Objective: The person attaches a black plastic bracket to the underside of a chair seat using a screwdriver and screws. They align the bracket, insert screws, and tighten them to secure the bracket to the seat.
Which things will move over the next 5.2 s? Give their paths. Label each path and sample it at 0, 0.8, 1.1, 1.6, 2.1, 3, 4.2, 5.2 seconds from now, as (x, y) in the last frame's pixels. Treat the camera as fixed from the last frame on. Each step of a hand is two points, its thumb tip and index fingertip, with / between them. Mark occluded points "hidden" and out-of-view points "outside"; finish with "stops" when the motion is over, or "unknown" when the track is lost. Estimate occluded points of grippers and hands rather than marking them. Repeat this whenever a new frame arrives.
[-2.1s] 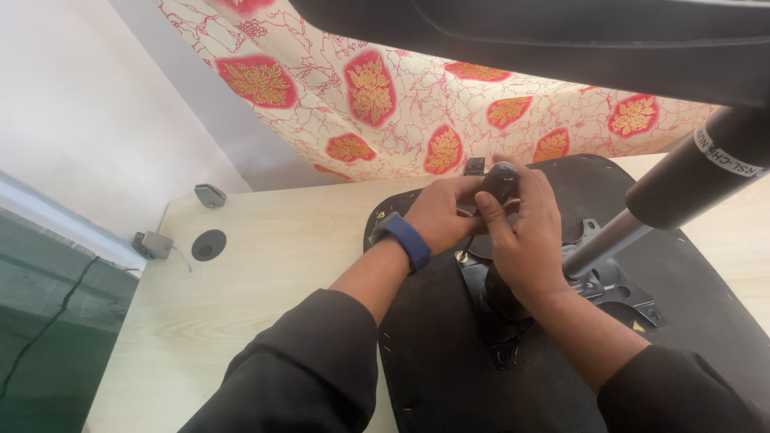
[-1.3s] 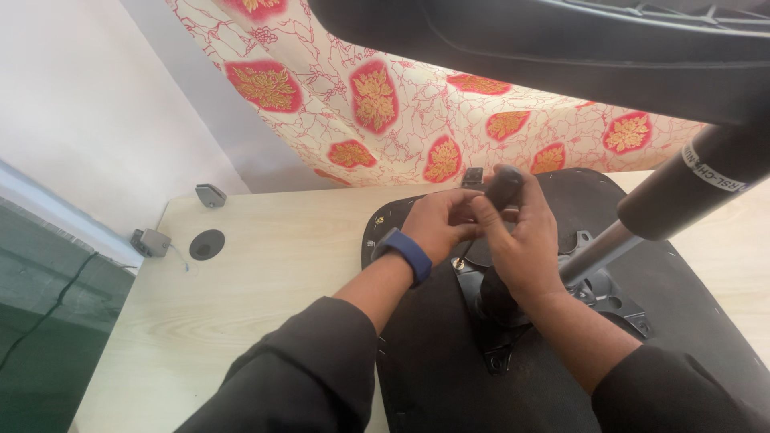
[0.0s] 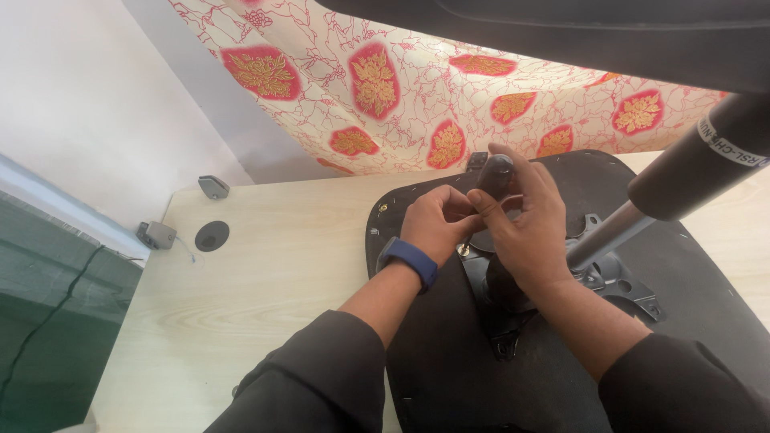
black-handled screwdriver: (491, 185) (494, 196) (497, 196) (497, 195) stops
left hand: (486, 219)/(469, 211) (469, 263)/(474, 221) (467, 260)/(469, 249) (458, 252)/(463, 247) (464, 253)/(470, 243) (467, 255)/(463, 248) (466, 255)/(461, 250) (457, 248)/(467, 247)
right hand: (475, 196)/(495, 149) (476, 191)/(498, 161) (483, 187)/(506, 160) (487, 183)/(509, 158) (485, 184)/(509, 160) (485, 182)/(506, 160) stops

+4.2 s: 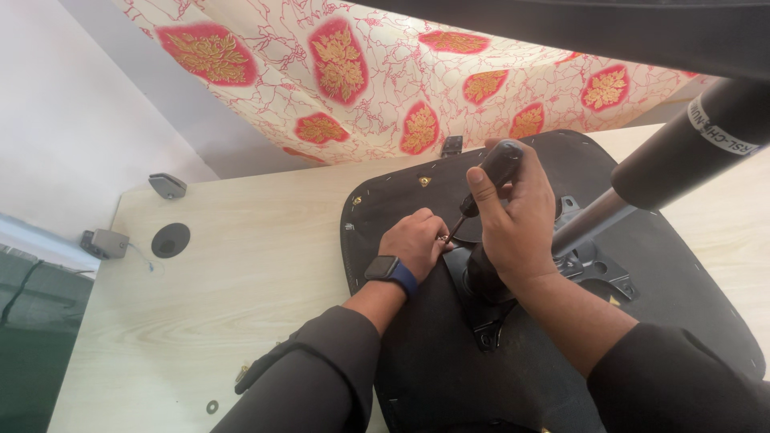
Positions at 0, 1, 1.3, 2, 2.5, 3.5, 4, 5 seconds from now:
left hand: (449, 244)/(443, 239) (438, 237)/(449, 236) (449, 240)/(444, 236) (434, 243)/(450, 243) (454, 243)/(442, 236) (449, 239)/(451, 235) (446, 239)/(459, 227) (450, 243)/(447, 235)

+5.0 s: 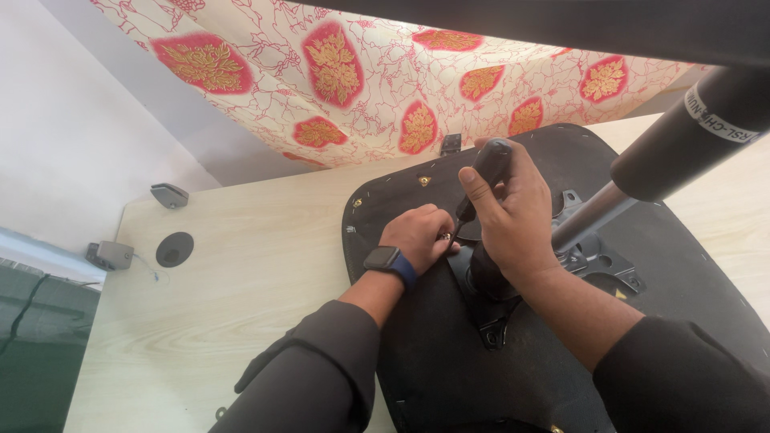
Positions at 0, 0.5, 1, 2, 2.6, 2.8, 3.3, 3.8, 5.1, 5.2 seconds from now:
brass-coloured screw: (445, 236) (445, 236) (445, 235) (448, 235) (450, 236) (450, 235) (449, 233) (450, 235) (403, 219) (371, 219)
left hand: (449, 242)/(445, 234) (445, 242)/(444, 237) (447, 238)/(446, 235) (457, 244)/(441, 237) (445, 234)/(447, 236) (452, 235)/(447, 235) (459, 241)/(440, 232) (448, 236)/(448, 235) (408, 223)/(405, 215) (376, 220)/(373, 212)

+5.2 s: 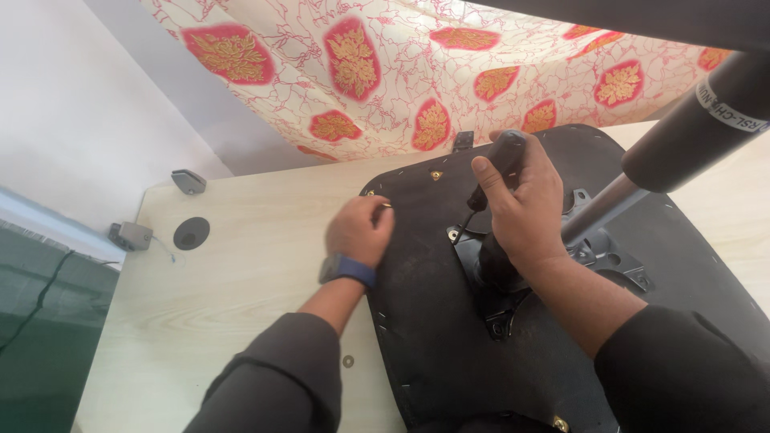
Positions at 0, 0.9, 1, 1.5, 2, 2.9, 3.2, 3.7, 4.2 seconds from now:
black-handled screwdriver: (492, 176) (486, 172) (485, 171) (484, 171) (479, 169) (475, 177) stops
brass-coloured screw: (385, 206) (283, 305) (285, 304) (279, 297) (275, 313) (260, 383) stops
small metal washer: (455, 244) (440, 286) (445, 281) (449, 265) (427, 273) (391, 301) (367, 308) (355, 244) hidden
left hand: (388, 211)/(385, 203) (295, 304)/(292, 293) (295, 305)/(292, 294) (294, 303)/(289, 294) (316, 272)/(319, 262) (358, 246)/(365, 229) (416, 257)/(407, 218) (367, 233)/(367, 229) (294, 306)/(295, 300)

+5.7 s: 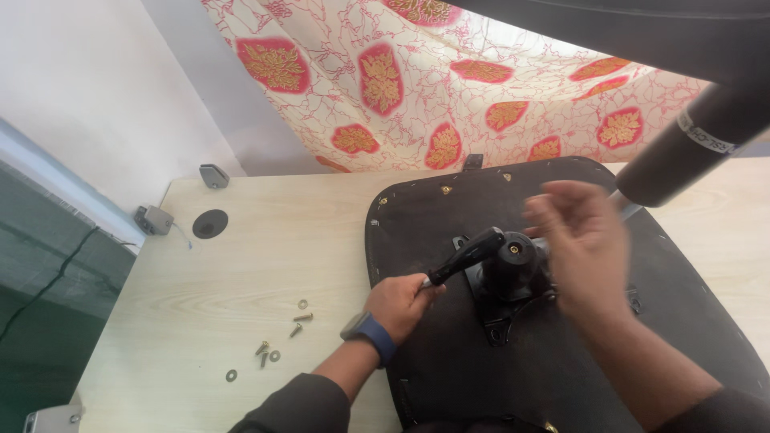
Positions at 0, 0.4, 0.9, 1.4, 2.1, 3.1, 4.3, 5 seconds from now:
black-handled screwdriver: (457, 261) (461, 260) (455, 254) (459, 255) (358, 275) (299, 299) (322, 278) (364, 269)
black chair seat: (539, 308) (539, 308) (539, 308) (539, 308) (539, 308) (539, 308) (539, 308) (569, 295)
chair base with gas lift and black seat bracket: (633, 192) (633, 192) (620, 184) (627, 182) (663, 150) (719, 218) (741, 222) (732, 265)
left hand: (442, 283)/(431, 302) (441, 285)/(421, 315) (435, 280)/(415, 315) (436, 278)/(417, 314) (340, 302)/(332, 327) (284, 324)/(273, 352) (312, 300)/(304, 331) (358, 305)/(355, 317)
right hand: (534, 203)/(542, 193) (594, 191)/(601, 228) (588, 190)/(617, 175) (578, 173)/(598, 183) (599, 148)/(619, 151) (717, 175)/(718, 183) (680, 231)/(732, 221) (612, 293)/(630, 268)

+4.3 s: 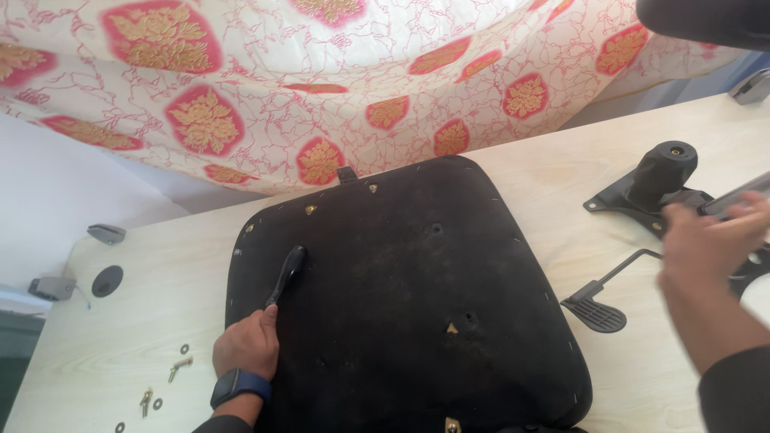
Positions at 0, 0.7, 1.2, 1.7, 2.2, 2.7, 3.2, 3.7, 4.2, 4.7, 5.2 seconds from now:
black-handled screwdriver: (284, 278) (322, 268) (334, 242) (352, 263) (424, 312) (404, 326) (374, 360) (352, 379) (347, 382) (341, 371) (343, 389)
black chair seat: (397, 301) (475, 299) (507, 287) (501, 288) stops
chair base with gas lift and black seat bracket: (728, 202) (697, 264) stops
left hand: (270, 303)/(267, 334) (314, 307)/(314, 319) (328, 282)/(334, 295) (337, 297)/(341, 312) (396, 349)/(402, 353) (382, 400)/(386, 387) (367, 420)/(371, 409) (368, 425)/(372, 411) (369, 427)/(362, 420) (365, 424)/(370, 413) (368, 420)/(373, 415)
right hand: (674, 209)/(736, 195) (595, 284)/(616, 254) (629, 279)/(648, 260) (625, 280)/(645, 265) (434, 325)/(421, 288) (400, 351)/(392, 319) (369, 390)/(361, 371) (346, 422)/(339, 390) outside/(326, 382) (328, 427)/(317, 374) outside/(286, 402)

